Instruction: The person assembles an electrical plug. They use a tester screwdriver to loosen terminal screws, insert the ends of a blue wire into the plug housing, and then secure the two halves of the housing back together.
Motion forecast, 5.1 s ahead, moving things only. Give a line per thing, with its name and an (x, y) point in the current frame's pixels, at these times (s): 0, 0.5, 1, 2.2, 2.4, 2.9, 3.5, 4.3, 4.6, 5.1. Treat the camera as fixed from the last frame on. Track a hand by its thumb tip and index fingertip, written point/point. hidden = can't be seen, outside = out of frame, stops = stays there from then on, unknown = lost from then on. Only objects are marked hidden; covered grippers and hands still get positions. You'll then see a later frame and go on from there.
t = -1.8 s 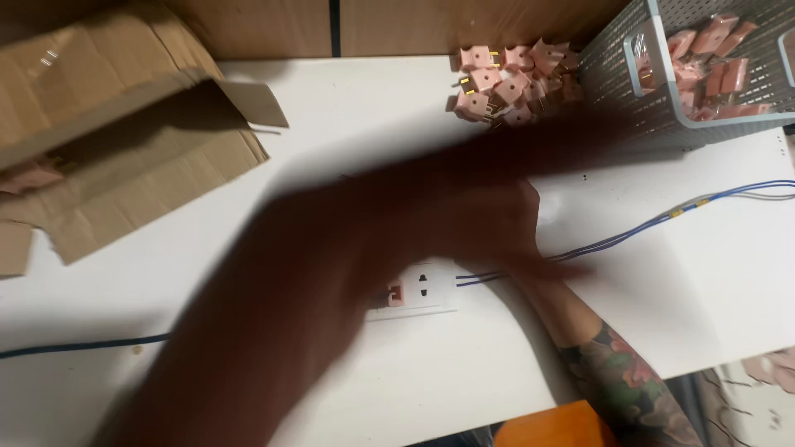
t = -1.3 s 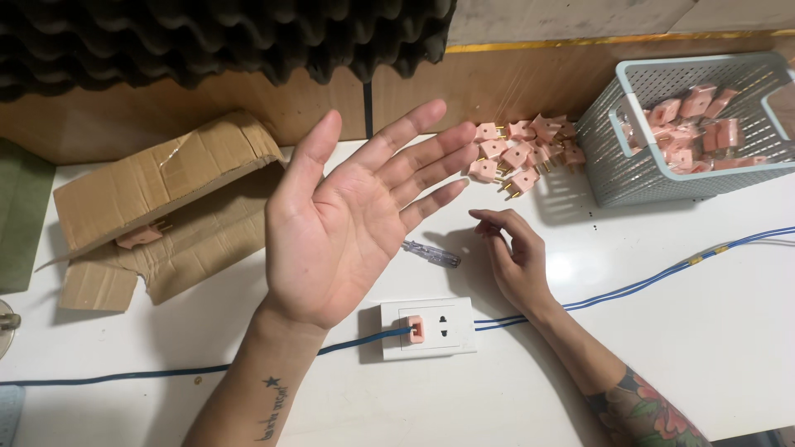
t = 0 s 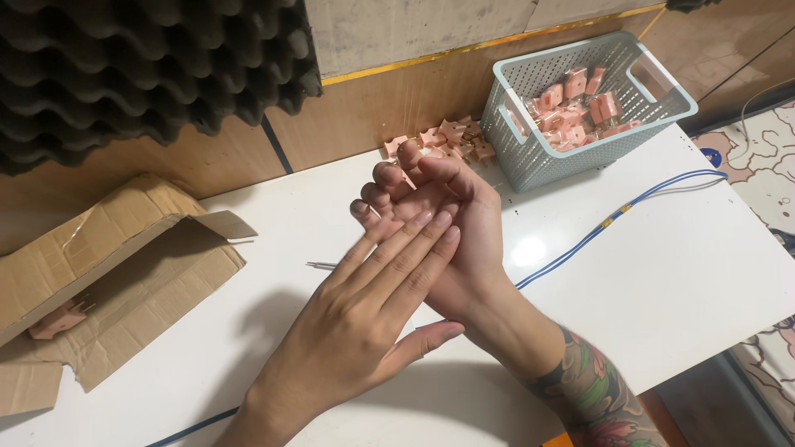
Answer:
left hand: (467, 320)/(456, 230) (404, 274)/(430, 210) (399, 297)/(431, 232) (250, 230)/(220, 205) (281, 244)/(246, 211) (308, 257)/(258, 231) (336, 279)/(268, 283) (317, 278)/(272, 265) (328, 277)/(273, 284) (290, 301)/(252, 301)
right hand: (418, 160)/(411, 160) (398, 166)/(321, 174) (329, 281)/(295, 245) (355, 377)/(364, 377) (302, 432)/(376, 403) (298, 405)/(374, 386) (304, 405)/(385, 393) (341, 438)/(419, 408) (319, 435)/(402, 402) (455, 343)/(475, 385)

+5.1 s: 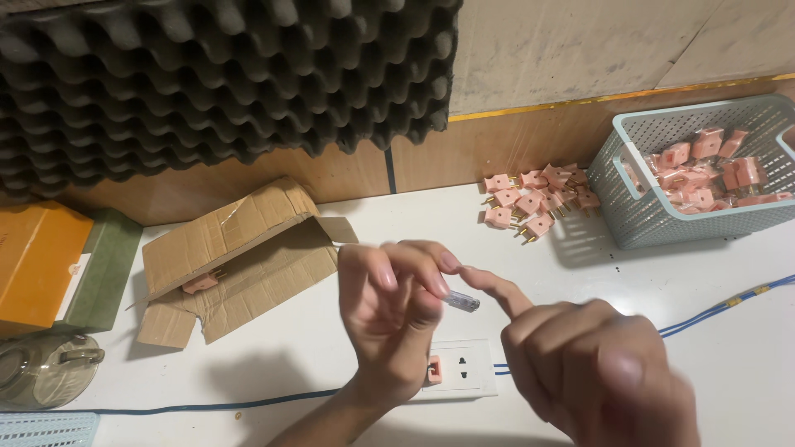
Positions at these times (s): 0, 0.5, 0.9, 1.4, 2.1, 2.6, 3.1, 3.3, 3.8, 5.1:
left hand: (430, 294)/(393, 289) (417, 284)/(390, 249) (420, 284)/(396, 252) (418, 272)/(387, 260) (366, 217)/(381, 252) (359, 222)/(373, 261) (432, 284)/(377, 228) (428, 284)/(372, 228) (424, 289)/(375, 217) (436, 278)/(357, 232)
right hand: (599, 360)/(594, 416) (550, 286)/(587, 385) (543, 285)/(579, 380) (527, 348)/(538, 422) (476, 346)/(479, 378) (439, 334)/(453, 327) (547, 269)/(590, 355) (537, 271)/(581, 357) (546, 318)/(565, 399) (558, 290)/(582, 373)

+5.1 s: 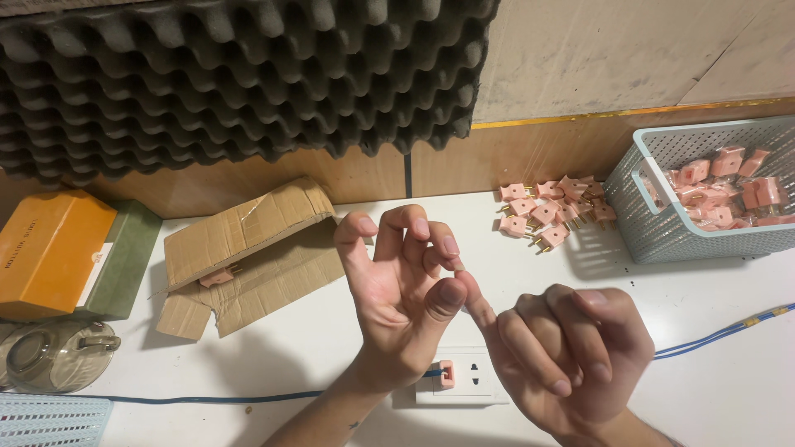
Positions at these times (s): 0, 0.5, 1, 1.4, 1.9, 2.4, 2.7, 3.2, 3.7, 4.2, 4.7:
left hand: (461, 281)/(387, 234) (483, 273)/(506, 249) (481, 266)/(491, 259) (466, 267)/(471, 256) (490, 283)/(486, 269) (507, 316)/(511, 254) (522, 317)/(527, 268) (513, 310)/(530, 279) (505, 317)/(515, 287) (505, 354)/(529, 308) (501, 337)/(515, 307)
right hand: (579, 299)/(602, 382) (590, 339)/(591, 394) (585, 329)/(592, 383) (627, 292)/(597, 358) (584, 244)/(542, 235) (556, 266)/(512, 273) (539, 272)/(546, 315) (539, 291)/(532, 331) (519, 305)/(530, 325) (501, 327)/(522, 333) (496, 324)/(523, 318)

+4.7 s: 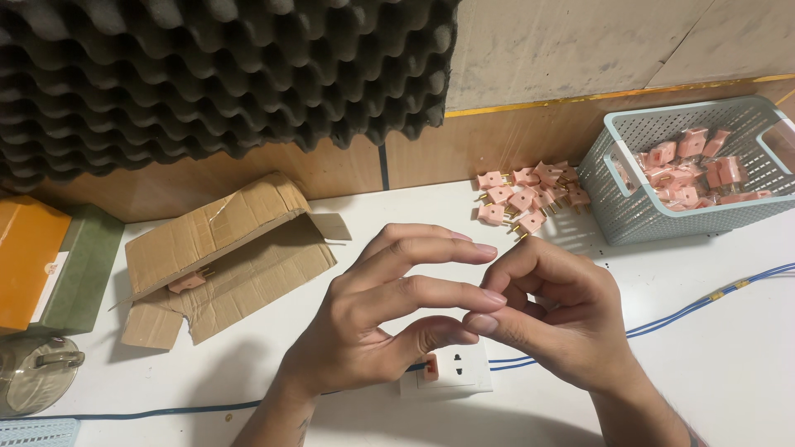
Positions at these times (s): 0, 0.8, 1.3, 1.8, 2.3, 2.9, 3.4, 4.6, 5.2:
left hand: (477, 333)/(490, 301) (467, 332)/(473, 306) (474, 340)/(472, 311) (473, 338)/(481, 323) (462, 325)/(464, 304) (439, 281)/(434, 298) (448, 282)/(440, 296) (467, 337)/(455, 358) (451, 343)/(444, 316)
right hand: (473, 318)/(500, 310) (484, 331)/(504, 327) (477, 335)/(505, 319) (472, 338)/(512, 338) (465, 326)/(513, 330) (468, 288)/(501, 312) (474, 282)/(492, 307) (467, 323)/(487, 311) (463, 328)/(493, 316)

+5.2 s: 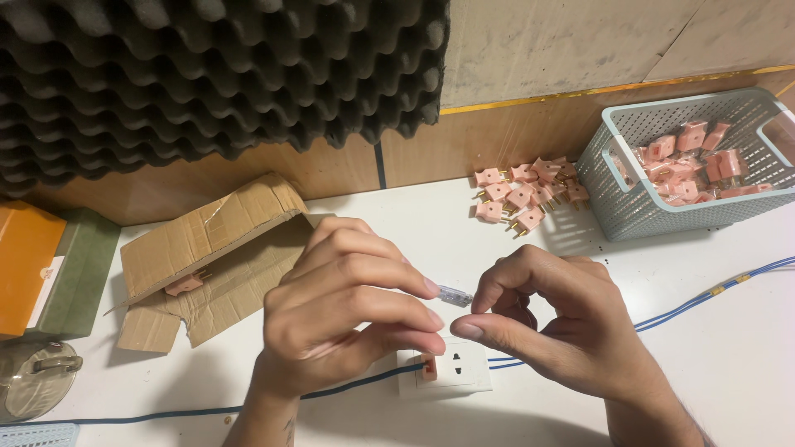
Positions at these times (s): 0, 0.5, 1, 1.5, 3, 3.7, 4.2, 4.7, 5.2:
pink plug with blue cord: (429, 368) (429, 368) (429, 368) (429, 368) (429, 368) (429, 368) (429, 368) (430, 367) (434, 318)
white socket box: (445, 366) (445, 366) (445, 366) (445, 366) (445, 366) (445, 366) (445, 366) (435, 372) (438, 332)
left hand: (446, 346)/(438, 319) (464, 350)/(457, 325) (450, 333)/(455, 321) (441, 326)/(463, 311) (467, 355)/(463, 319) unknown
right hand: (459, 329)/(490, 317) (463, 331)/(487, 320) (461, 321)/(472, 313) (457, 312)/(465, 307) (457, 329)/(464, 315) (455, 293)/(462, 304) (447, 377)/(436, 316) (421, 385)/(417, 355) (427, 335)/(430, 316)

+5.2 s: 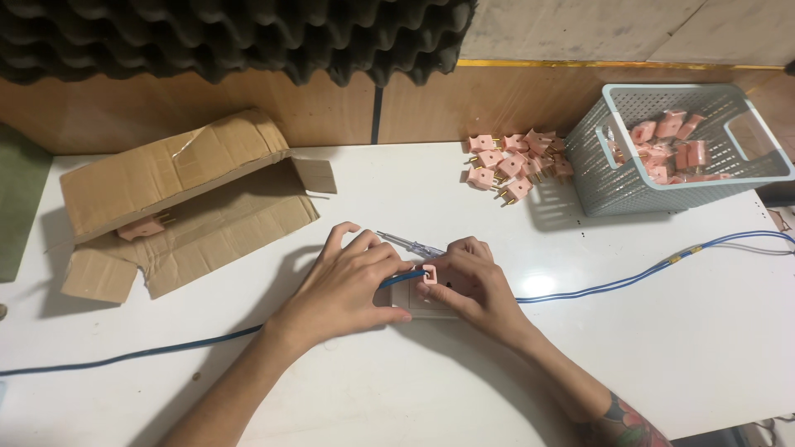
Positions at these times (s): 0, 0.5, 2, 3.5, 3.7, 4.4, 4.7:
pink plug with blue cord: (429, 274) (467, 276) (452, 286) stops
clear tester screwdriver: (412, 246) (412, 246) (414, 235) (410, 215) (409, 216) (417, 227) (417, 229)
left hand: (412, 319)/(403, 276) (408, 314)/(401, 271) (376, 228)/(370, 231) (408, 220)/(410, 208) (407, 221)/(408, 209) (419, 231)/(418, 222) (419, 232)/(419, 224)
right hand: (420, 291)/(422, 273) (457, 288)/(457, 266) (445, 252)/(444, 238) (442, 234)/(440, 211) (442, 233)/(440, 212) (439, 229)/(431, 224) (442, 232)/(433, 229)

